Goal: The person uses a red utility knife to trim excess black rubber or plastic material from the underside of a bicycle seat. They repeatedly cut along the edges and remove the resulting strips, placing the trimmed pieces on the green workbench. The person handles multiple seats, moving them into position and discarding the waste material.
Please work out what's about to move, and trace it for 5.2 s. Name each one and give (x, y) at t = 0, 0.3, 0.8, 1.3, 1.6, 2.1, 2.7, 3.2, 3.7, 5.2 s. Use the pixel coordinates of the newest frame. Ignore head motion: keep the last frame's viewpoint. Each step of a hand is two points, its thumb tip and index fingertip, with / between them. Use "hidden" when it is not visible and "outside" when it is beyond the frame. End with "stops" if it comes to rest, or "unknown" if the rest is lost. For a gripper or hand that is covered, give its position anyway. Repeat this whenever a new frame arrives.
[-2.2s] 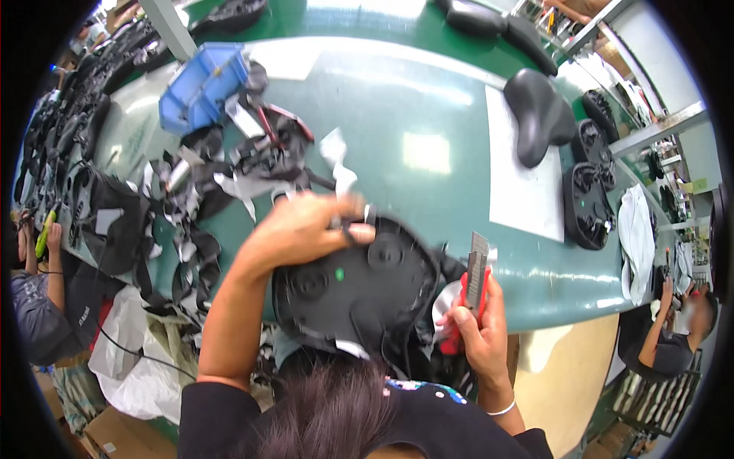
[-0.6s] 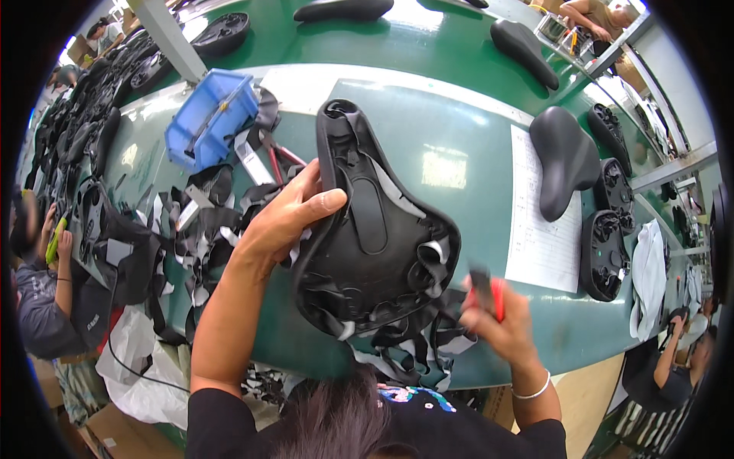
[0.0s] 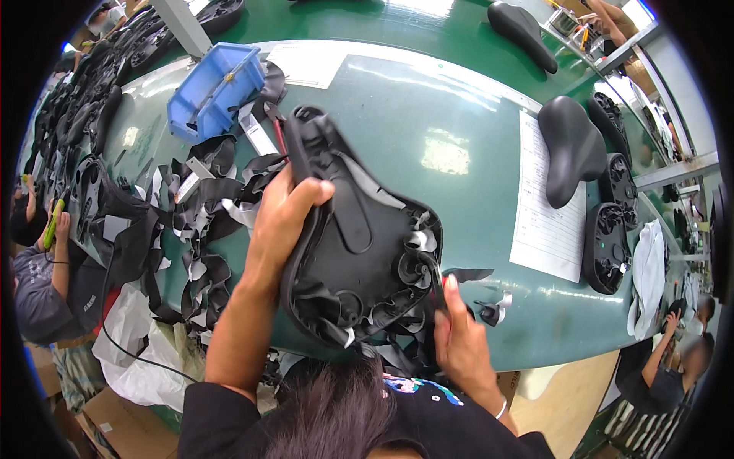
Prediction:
red utility knife: (443, 293) (489, 270) (451, 222) (433, 308) (446, 246) (426, 240) (477, 294) (456, 286) (443, 295) (524, 67)
black bicycle seat: (358, 241) (339, 266) (353, 277) (363, 266) (367, 245) (394, 306) (393, 313) (387, 311) (384, 317) outside
black bicycle seat with green sticker: hidden hidden hidden hidden hidden (564, 105) (564, 105) (564, 105) (564, 105) (525, 51)
black and grey trimmed strip: hidden (413, 256) (416, 236) (283, 164) (388, 214) (314, 259) (391, 262) (381, 268) (349, 225) hidden
left hand: (325, 184)/(328, 180) (285, 233)/(297, 215) (405, 241)/(397, 225) (261, 133)/(282, 175) (383, 198)/(372, 200) (297, 243)/(362, 272) (396, 281)/(383, 254) (394, 277)/(403, 239) (354, 175)/(357, 194) (425, 34)/(432, 13)
right hand: (437, 319)/(454, 275) (468, 290)/(497, 251) (439, 255)/(460, 200) (435, 336)/(447, 292) (463, 270)/(456, 226) (470, 248)/(435, 226) (495, 312)/(476, 274) (483, 304)/(460, 268) (474, 325)/(452, 281) (509, 62)/(518, 61)

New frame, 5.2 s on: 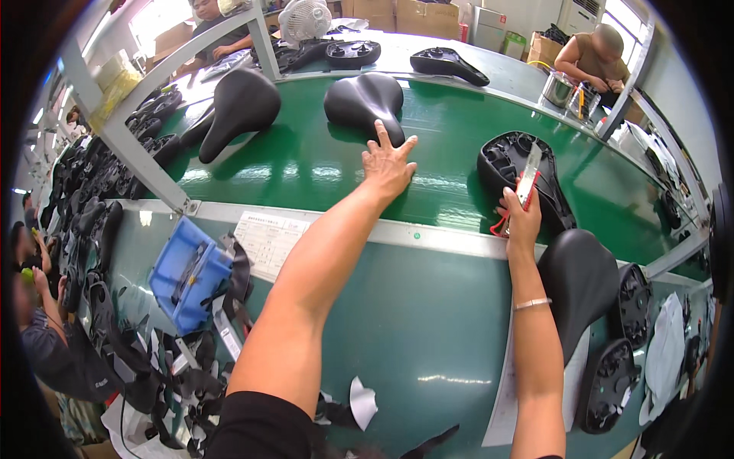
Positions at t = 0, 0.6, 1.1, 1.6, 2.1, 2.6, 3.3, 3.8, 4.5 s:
red utility knife: (523, 189) (560, 289) outside outside outside outside outside outside (386, 446)
black bicycle seat: (367, 106) (368, 241) (393, 309) (329, 451) (319, 448) outside outside outside outside
black bicycle seat with green sticker: (522, 174) (519, 236) (522, 295) stops
black and grey trimmed strip: hidden hidden hidden hidden hidden outside (335, 433) (332, 449) (244, 423)
left hand: (410, 167)/(415, 136) (241, 218)/(246, 219) (298, 301)/(313, 300) (273, 389)/(294, 373) (296, 407)/(295, 375) (242, 452)/(237, 426) (344, 457)/(329, 454) outside/(310, 448) (227, 410)/(268, 417)
right hand: (505, 190)/(516, 180) (553, 288)/(551, 263) outside outside/(439, 446) outside outside outside outside/(391, 456) outside/(386, 447)

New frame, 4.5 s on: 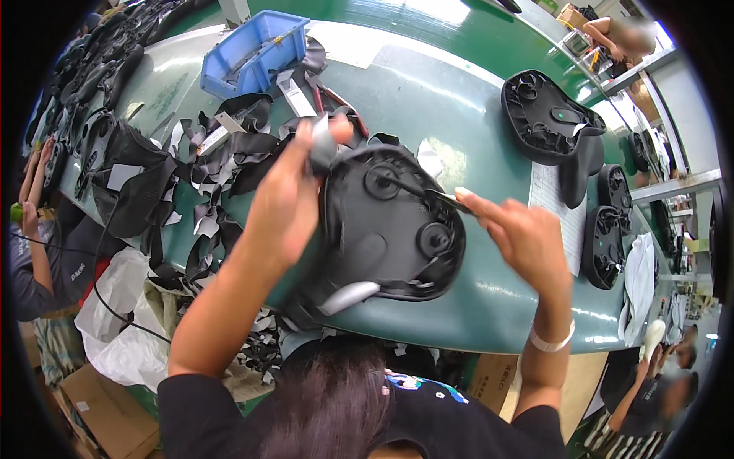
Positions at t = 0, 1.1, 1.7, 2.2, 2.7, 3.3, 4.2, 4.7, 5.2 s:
red utility knife: (459, 204) (459, 312) (470, 302) (562, 173) (559, 210) (509, 244) (493, 246) (489, 247) (462, 290)
black bicycle seat: (381, 235) (373, 305) (389, 298) (433, 22) stops
black bicycle seat with green sticker: (548, 117) (548, 117) (548, 117) (548, 117) (528, 153) (389, 220) (372, 252) (369, 276) (392, 268)
black and grey trimmed strip: (325, 147) (363, 141) hidden hidden hidden hidden hidden hidden hidden
black and grey trimmed strip: hidden hidden hidden hidden hidden hidden (445, 254) (420, 243) (375, 189)
bunch of black and white scraps: (397, 165) (397, 165) (397, 165) (379, 199) (236, 328) hidden hidden hidden hidden
left hand: (311, 125)/(356, 142) (394, 98)/(380, 137) (357, 257)/(352, 244) (388, 233)/(393, 212) (246, 302)/(247, 285) (372, 160)/(381, 161) (337, 251)/(330, 202) (422, 236)/(382, 234) (373, 152)/(386, 159)
right hand: (484, 228)/(463, 200) (469, 341)/(470, 301) (461, 320)/(487, 282) (548, 174)/(556, 160) (546, 207)/(548, 200) (483, 266)/(502, 230) (466, 272)/(503, 230) (473, 270)/(494, 225) (470, 320)/(474, 279)

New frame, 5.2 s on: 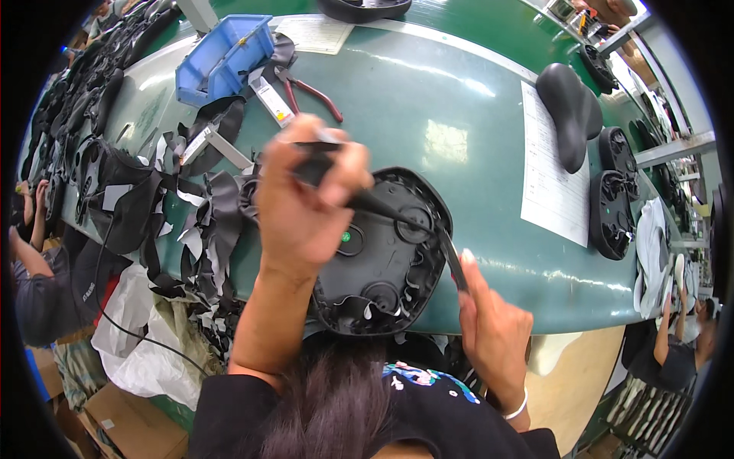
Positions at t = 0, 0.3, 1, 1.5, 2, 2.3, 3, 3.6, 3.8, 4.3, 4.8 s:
red utility knife: (458, 270) (459, 197) (487, 242) (478, 239) (520, 274) (570, 226) (548, 38) (542, 41) (539, 67) (518, 222) (468, 277)
black bicycle seat with green sticker: (373, 252) (376, 216) (410, 279) (398, 268) (385, 274) outside stops
black bicycle seat with green sticker: (596, 69) (596, 69) (596, 69) (596, 69) (596, 69) (596, 69) (561, 26) (527, 11) (503, 20) (413, 166) (390, 205)
black and grey trimmed strip: (327, 170) (408, 138) (202, 146) (446, 146) (345, 216) (408, 82) hidden hidden hidden hidden hidden
left hand: (321, 132)/(339, 137) (399, 141)/(391, 122) (135, 110)/(158, 152) (440, 124)/(435, 147) (387, 195)/(373, 181) (383, 136)/(379, 132) (463, 131)/(454, 132) (462, 120)/(453, 127) (422, 60)/(439, 76) (409, 107)/(401, 114) (363, 144)/(353, 145)
right hand: (469, 302)/(468, 257) (475, 233)/(468, 188) (520, 267)/(499, 236) (505, 268)/(487, 229) (511, 284)/(525, 250) (562, 227)/(571, 212) (542, 29)/(549, 35) (533, 34)/(537, 36) (532, 61)/(527, 60) (512, 236)/(520, 201) (463, 302)/(481, 257)

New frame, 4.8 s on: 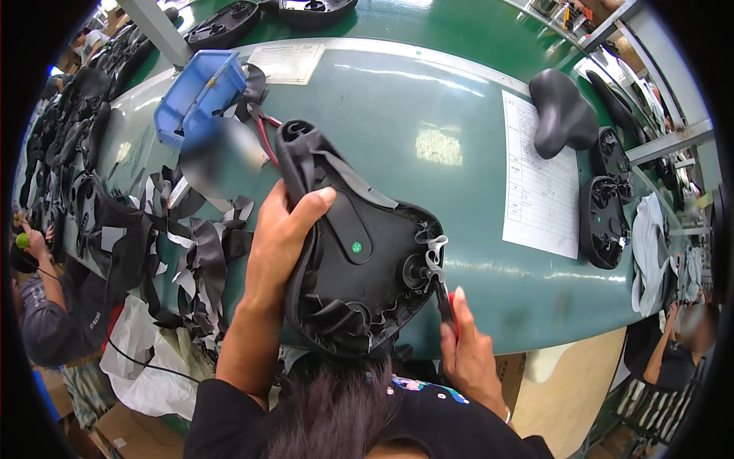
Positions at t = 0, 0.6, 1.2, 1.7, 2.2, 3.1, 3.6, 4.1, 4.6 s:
red utility knife: (447, 304) (495, 218) (439, 296) (443, 285) (455, 255) (449, 359) (469, 225) (492, 253) (445, 339)
black bicycle seat with green sticker: (356, 252) (356, 281) (350, 288) (347, 255) (365, 308) (387, 298) (359, 284) (363, 236) (365, 245)
black and grey trimmed strip: (436, 252) (447, 230) (331, 177) (352, 136) (184, 249) (193, 135) (331, 364) (394, 304) (394, 304)
left hand: (326, 191)/(322, 186) (325, 262)/(304, 214) (355, 162)/(355, 189) (345, 134)/(340, 141) (112, 213)/(155, 269) (151, 143)/(159, 144) (344, 374)/(329, 361) (434, 268)/(405, 265) (409, 274)/(398, 282)
right hand: (444, 328)/(458, 286) (471, 245)/(487, 196) (456, 321)/(449, 279) (465, 300)/(454, 262) (487, 276)/(459, 247) (449, 376)/(468, 335) (444, 242)/(475, 198) (490, 271)/(506, 227) (455, 356)/(456, 319)

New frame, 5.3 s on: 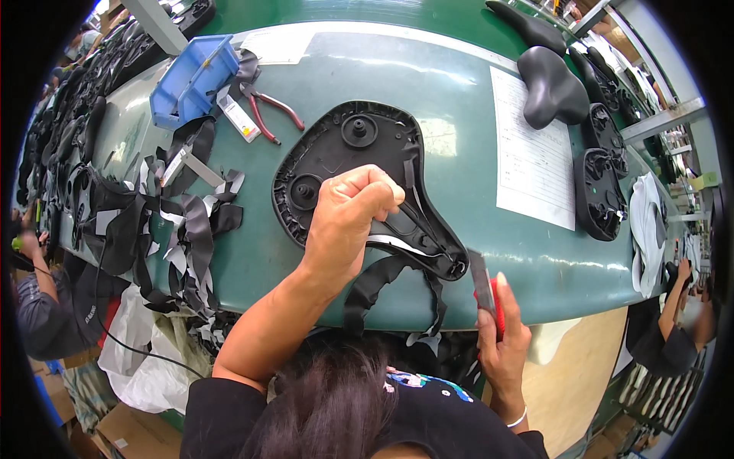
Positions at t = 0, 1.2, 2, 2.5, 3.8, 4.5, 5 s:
red utility knife: (487, 296) (554, 36) (460, 248) (451, 204) (442, 217) (423, 193) (461, 201)
black bicycle seat with green sticker: (361, 178) outside stops
black bicycle seat with green sticker: (530, 29) (513, 9) (363, 137) (349, 161) (327, 256) (324, 276) (310, 230)
small black offcut: (411, 216) (338, 95) stops
left hand: (392, 190)/(391, 204) (388, 95)/(383, 99) (347, 92)/(360, 103) (352, 111)/(353, 113) (345, 185)/(333, 179) (327, 203)/(312, 205) (385, 206)/(383, 204)
right hand: (474, 312)/(490, 273) (535, 24)/(541, 27) (451, 232)/(445, 203) (472, 238)/(454, 194) (465, 244)/(424, 206) (430, 233)/(434, 170) (444, 232)/(449, 175)

